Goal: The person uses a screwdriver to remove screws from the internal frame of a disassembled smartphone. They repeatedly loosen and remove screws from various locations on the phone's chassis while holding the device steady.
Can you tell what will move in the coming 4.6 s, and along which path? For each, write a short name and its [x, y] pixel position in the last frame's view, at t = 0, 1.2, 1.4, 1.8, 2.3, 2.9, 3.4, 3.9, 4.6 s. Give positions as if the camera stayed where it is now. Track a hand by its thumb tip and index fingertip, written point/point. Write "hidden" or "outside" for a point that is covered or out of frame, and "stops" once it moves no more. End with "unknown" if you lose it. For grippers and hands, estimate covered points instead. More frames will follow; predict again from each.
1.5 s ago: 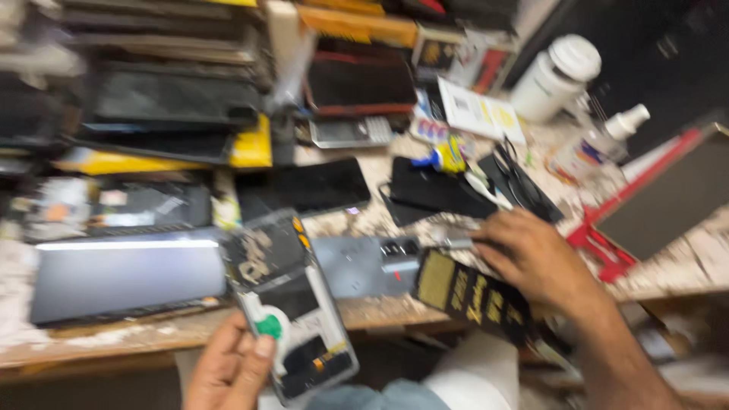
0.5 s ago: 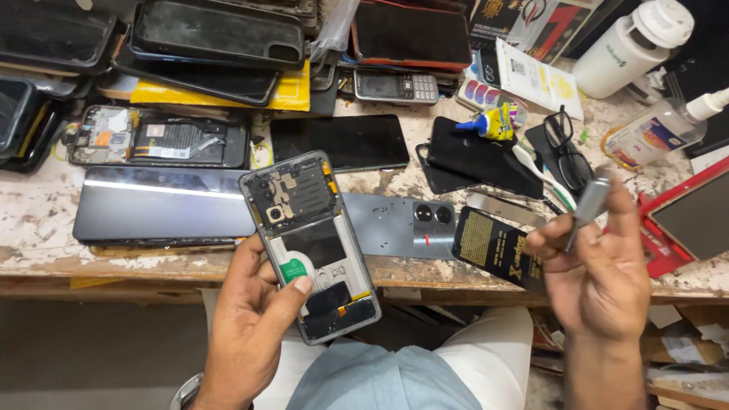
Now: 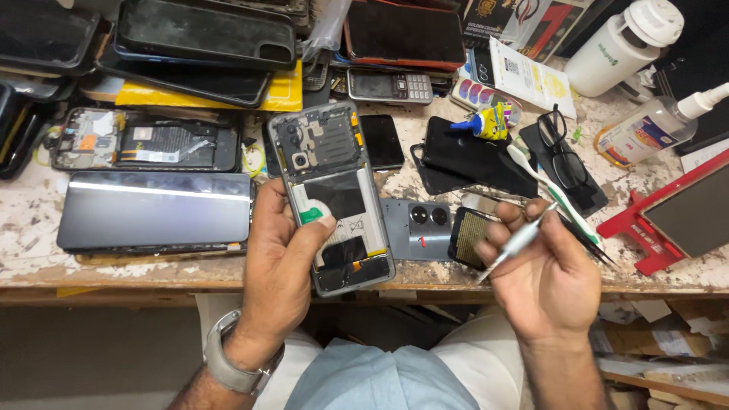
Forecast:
opened smartphone with green battery tab: [330, 199] [315, 203] [327, 203] [317, 213] [311, 208] [316, 205] [318, 203] [301, 192] [298, 192]
silver precision screwdriver: [518, 241] [552, 195] [583, 194] [482, 211] [458, 209] [417, 217] [415, 217] [430, 237] [402, 247]
left hand: [323, 218]/[315, 177] [312, 228]/[302, 186] [322, 222]/[308, 176] [311, 234]/[297, 168] [322, 219]/[331, 195] [338, 223]/[342, 212] [337, 220]/[342, 211] [320, 221]/[320, 176] [318, 226]/[315, 172]
right hand: [552, 225]/[536, 221] [600, 172]/[551, 183] [611, 169]/[587, 170] [475, 216]/[504, 192] [451, 214]/[478, 193] [411, 228]/[447, 202] [408, 227]/[444, 204] [424, 250]/[454, 227] [399, 264]/[410, 247]

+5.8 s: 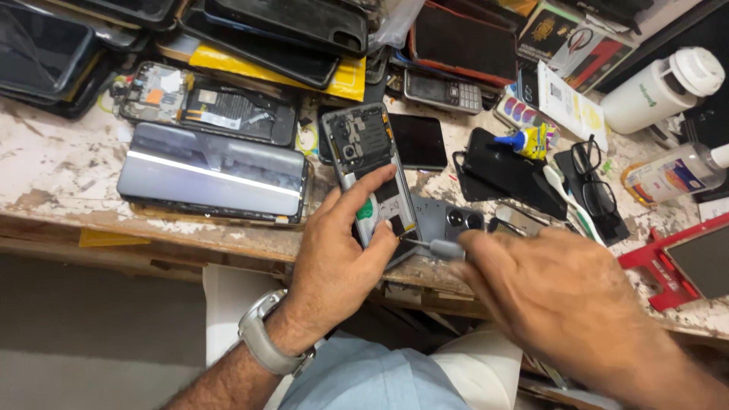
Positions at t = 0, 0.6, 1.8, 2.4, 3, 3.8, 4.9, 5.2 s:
opened smartphone with green battery tab: [370, 187] [370, 187] [370, 188] [365, 187] [366, 190] [386, 195] [370, 187] [371, 186]
silver precision screwdriver: [454, 251] [456, 248] [452, 241] [483, 235] [484, 247] [473, 225] [469, 256] [469, 259]
left hand: [385, 224]/[391, 167] [386, 226]/[391, 170] [384, 226]/[387, 171] [378, 226]/[383, 164] [390, 211]/[390, 177] [410, 222]/[410, 212] [383, 224]/[392, 171] [384, 224]/[393, 171]
right hand: [466, 281]/[473, 248] [463, 268]/[489, 257] [449, 267]/[453, 230] [487, 244]/[490, 230] [483, 252]/[489, 242] [473, 239]/[483, 225] [471, 272]/[472, 260] [458, 274]/[464, 243]

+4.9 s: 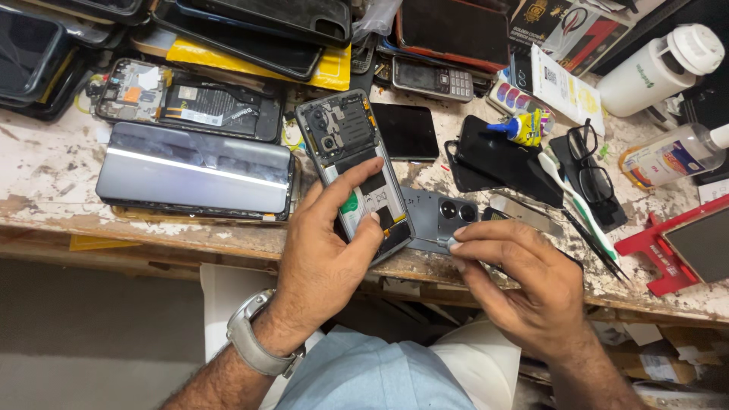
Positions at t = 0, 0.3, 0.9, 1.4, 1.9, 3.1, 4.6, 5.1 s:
opened smartphone with green battery tab: [354, 179] [354, 178] [353, 180] [354, 180] [353, 180] [335, 172] hidden hidden
left hand: [368, 217]/[376, 162] [369, 217]/[377, 162] [369, 218]/[375, 162] [370, 217]/[374, 162] [369, 216]/[374, 162] [359, 208]/[356, 159] unknown
right hand: [461, 262]/[461, 250] [447, 265]/[452, 233] [471, 273]/[466, 238] [463, 273]/[468, 232] [451, 260]/[448, 225] [466, 247]/[468, 233] unknown

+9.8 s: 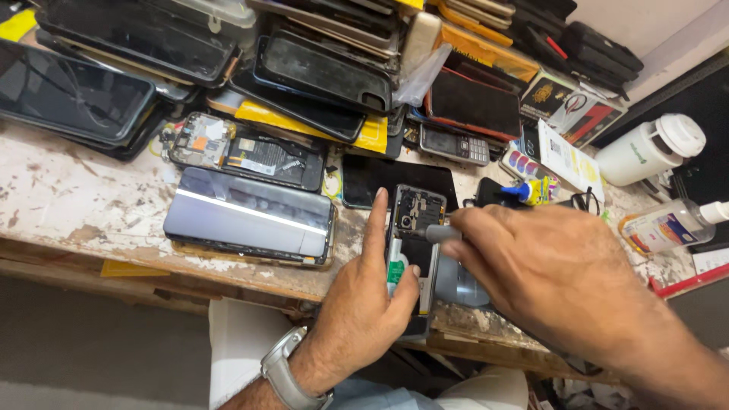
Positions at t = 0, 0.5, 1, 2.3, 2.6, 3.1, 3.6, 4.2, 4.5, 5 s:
opened smartphone with green battery tab: [411, 262] [414, 262] [414, 263] [420, 260] [418, 258] [420, 259] [421, 260] [423, 265] stops
silver precision screwdriver: [449, 233] [432, 232] [430, 237] [496, 274] [492, 274] [493, 277] [493, 283] [529, 236] [515, 223] [509, 223]
left hand: [412, 273]/[370, 188] [412, 276]/[371, 190] [411, 274]/[374, 192] [439, 278]/[437, 265] [433, 271]/[430, 266] [432, 272]/[430, 266] [432, 273]/[430, 269] [434, 273]/[439, 246] [432, 276]/[439, 251] [432, 277]/[440, 253]
right hand: [455, 255]/[466, 224] [441, 259]/[427, 226] [439, 253]/[434, 224] [502, 285]/[515, 273] [496, 284]/[509, 273] [498, 288]/[511, 279] [498, 299]/[512, 288] [531, 250]/[548, 241] [520, 236]/[536, 227] [510, 235]/[521, 226]

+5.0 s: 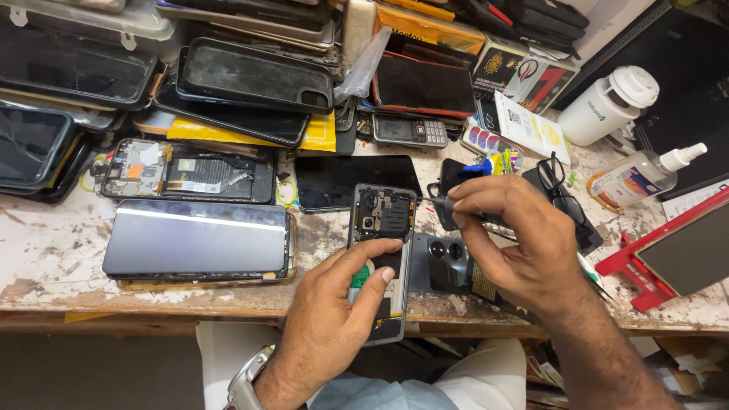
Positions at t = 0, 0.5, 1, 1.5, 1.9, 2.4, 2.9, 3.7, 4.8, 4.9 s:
opened smartphone with green battery tab: [379, 262] [377, 268] [374, 269] [375, 268] [374, 270] [377, 272] [365, 267] [351, 257] [361, 254] [363, 255]
silver precision screwdriver: [454, 205] [450, 206] [447, 198] [446, 195] [448, 194] [445, 187] [436, 202] [488, 207] [486, 247] [476, 251]
left hand: [387, 272]/[394, 246] [386, 276]/[392, 246] [384, 277]/[390, 247] [382, 277]/[387, 245] [383, 277]/[389, 246] [383, 283]/[392, 257] [370, 277]/[372, 248] [358, 265]/[315, 200] [377, 267]/[381, 245] [381, 267]/[386, 249]
right hand: [458, 216]/[465, 206] [442, 217]/[436, 184] [451, 208]/[447, 174] [443, 196]/[432, 166] [442, 206]/[440, 182] [402, 203]/[401, 192] [385, 232]/[379, 184] [501, 189]/[500, 166] [477, 255]/[506, 218] [469, 259]/[500, 219]

